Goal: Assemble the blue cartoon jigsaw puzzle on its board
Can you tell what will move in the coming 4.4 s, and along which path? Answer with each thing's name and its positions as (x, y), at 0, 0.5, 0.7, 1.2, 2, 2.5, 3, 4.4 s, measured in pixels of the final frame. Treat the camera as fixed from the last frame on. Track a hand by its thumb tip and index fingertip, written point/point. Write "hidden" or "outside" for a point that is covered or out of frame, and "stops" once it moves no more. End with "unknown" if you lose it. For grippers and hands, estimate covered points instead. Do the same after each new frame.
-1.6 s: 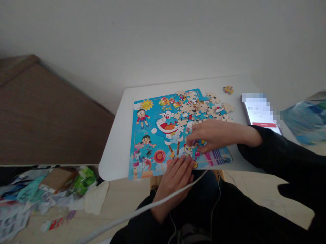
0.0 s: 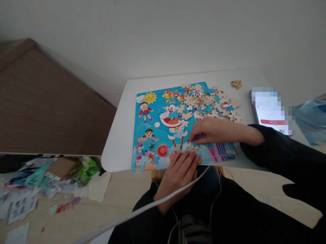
left hand: (195, 170)/(200, 159) (196, 170)/(200, 159) (197, 170)/(201, 159) (196, 170)/(200, 159) (198, 171)/(202, 159) (198, 170)/(202, 159) (197, 170)/(202, 159) (202, 169)/(204, 155)
right hand: (194, 143)/(191, 143) (197, 150)/(188, 143) (197, 147)/(189, 143) (205, 145)/(195, 145) (202, 147)/(194, 144) (200, 149)/(193, 145) (206, 147)/(200, 144) (198, 142)/(196, 139)

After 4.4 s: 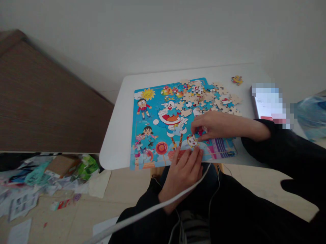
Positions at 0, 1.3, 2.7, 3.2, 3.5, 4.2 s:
pale multicoloured puzzle piece: hidden hidden (233, 116) (211, 153) (213, 135) (228, 101)
left hand: (201, 166)/(203, 152) (200, 162)/(202, 152) (202, 167)/(206, 158) (210, 160)/(206, 161) (205, 160)/(206, 155) (200, 161)/(205, 148)
right hand: (197, 139)/(195, 136) (230, 133)/(228, 121) (233, 123)/(234, 121) (213, 159)/(214, 153) (219, 135)/(217, 131) (230, 102)/(228, 98)

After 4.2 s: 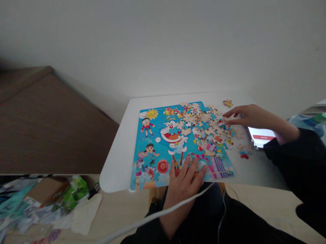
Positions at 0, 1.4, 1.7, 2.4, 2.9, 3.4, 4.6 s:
blue puzzle piece with pink patch: hidden (221, 100) (222, 98) (225, 102) (231, 97) (228, 100) hidden
right hand: (224, 122)/(223, 118) (221, 97)/(220, 93) (222, 96)/(222, 92) (226, 100)/(227, 97) (228, 99)/(228, 97) (225, 99)/(225, 101) (202, 110)/(199, 105)

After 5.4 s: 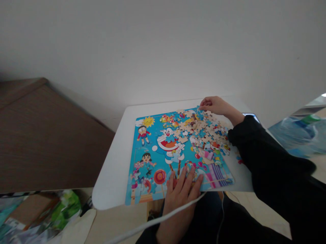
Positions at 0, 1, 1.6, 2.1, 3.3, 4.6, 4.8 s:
yellow and blue puzzle piece: hidden hidden hidden hidden (197, 116) (146, 127) (145, 125)
left hand: (199, 191)/(203, 175) (199, 191)/(203, 175) (199, 191)/(203, 176) (199, 191)/(203, 176) (199, 192)/(203, 176) (137, 132)/(139, 131) (141, 135)/(144, 133)
right hand: (199, 109)/(200, 108) (193, 121)/(192, 122) (194, 119)/(194, 117) (198, 119)/(197, 118) (193, 117)/(197, 115) (145, 130)/(144, 130) (142, 129)/(142, 128)

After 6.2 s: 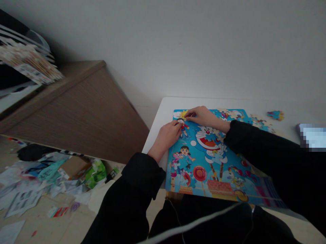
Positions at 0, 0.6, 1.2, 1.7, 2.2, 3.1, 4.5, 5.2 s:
yellow and blue puzzle piece: (183, 117) (181, 118) (200, 111) hidden hidden hidden hidden hidden
yellow sun puzzle piece: hidden hidden hidden hidden hidden hidden (217, 126) (221, 132)
left hand: (181, 129)/(182, 126) (181, 129)/(182, 126) (180, 129)/(183, 126) (181, 125)/(180, 121) (181, 117)/(179, 111) (182, 121)/(182, 115) stops
right hand: (186, 119)/(184, 118) (183, 119)/(182, 120) (200, 112)/(200, 113) (247, 105)/(242, 102) (220, 137)/(213, 128) (223, 135)/(222, 132) (218, 126)/(215, 128) (225, 125)/(223, 126)

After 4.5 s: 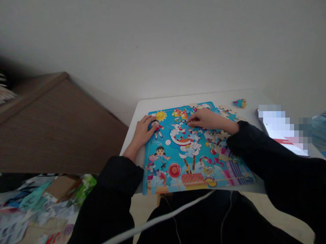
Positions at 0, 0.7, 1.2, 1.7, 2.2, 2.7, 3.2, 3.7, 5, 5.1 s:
yellow sun puzzle piece: (188, 123) (192, 128) (192, 128) (192, 128) (193, 129) (169, 112) (158, 116) stops
right hand: (189, 123)/(188, 125) (194, 121)/(195, 122) (199, 122)/(201, 120) (200, 125)/(199, 119) (197, 129)/(193, 125) (170, 117)/(167, 114) (160, 119)/(160, 116) stops

